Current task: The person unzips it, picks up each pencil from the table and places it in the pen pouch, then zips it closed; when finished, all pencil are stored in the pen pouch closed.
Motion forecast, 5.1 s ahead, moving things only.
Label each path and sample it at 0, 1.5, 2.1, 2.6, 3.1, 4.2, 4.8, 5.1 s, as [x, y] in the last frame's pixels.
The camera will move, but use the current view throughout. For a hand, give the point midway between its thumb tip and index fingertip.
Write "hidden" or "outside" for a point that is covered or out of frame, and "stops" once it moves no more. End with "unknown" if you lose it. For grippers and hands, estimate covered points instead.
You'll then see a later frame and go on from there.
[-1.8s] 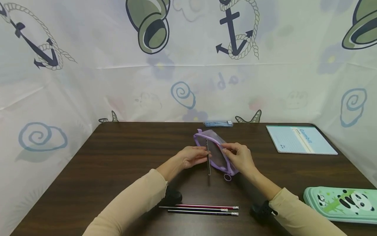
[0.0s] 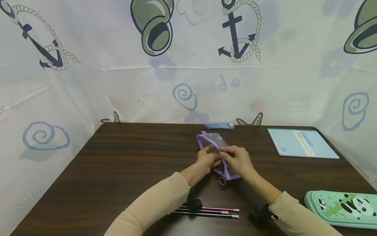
red pencil: [206, 208] [206, 203] [203, 188] [202, 158] [215, 157] [222, 159] hidden hidden
left hand: [213, 151] [197, 200] [193, 188] [199, 156] [210, 150] [216, 153] [214, 165] [200, 200]

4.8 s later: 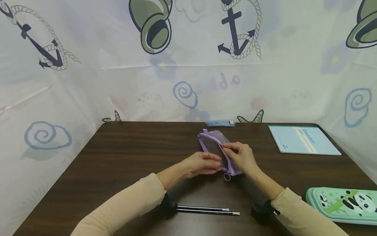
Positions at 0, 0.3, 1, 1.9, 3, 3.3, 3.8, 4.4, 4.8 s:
black and silver pencil: [196, 208] [196, 208] [195, 200] [200, 160] [220, 156] [221, 157] [222, 157] hidden hidden
left hand: [214, 163] [201, 197] [193, 199] [198, 157] [212, 149] [212, 149] [213, 150] [207, 191] [201, 210]

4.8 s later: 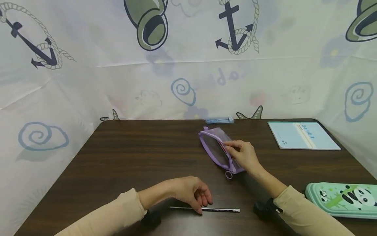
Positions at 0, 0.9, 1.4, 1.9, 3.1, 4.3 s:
black and silver pencil: [205, 209] [202, 195] [205, 155] [221, 153] [224, 155] hidden
left hand: [201, 208] [197, 194] [201, 152] [211, 146] [215, 150] [203, 152]

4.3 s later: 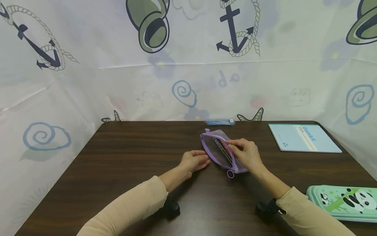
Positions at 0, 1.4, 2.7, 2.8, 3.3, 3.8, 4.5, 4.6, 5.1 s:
purple mesh zipper pouch: [223, 151] [224, 152] [219, 149] [219, 149] [220, 149] [215, 143] [211, 147] stops
left hand: [202, 154] [202, 153] [212, 151] [212, 151] [209, 149] [205, 144] [205, 151] [209, 154] [230, 164]
right hand: [223, 145] [226, 143] [219, 156] [219, 157] [237, 153] [234, 160] stops

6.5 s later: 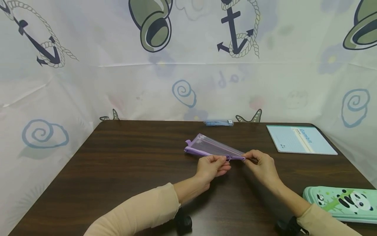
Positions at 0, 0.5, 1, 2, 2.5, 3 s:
left hand: [222, 158] [208, 154] [196, 149] [182, 147] [177, 146] [183, 142]
right hand: [238, 159] [238, 155] [238, 150] [240, 148] stops

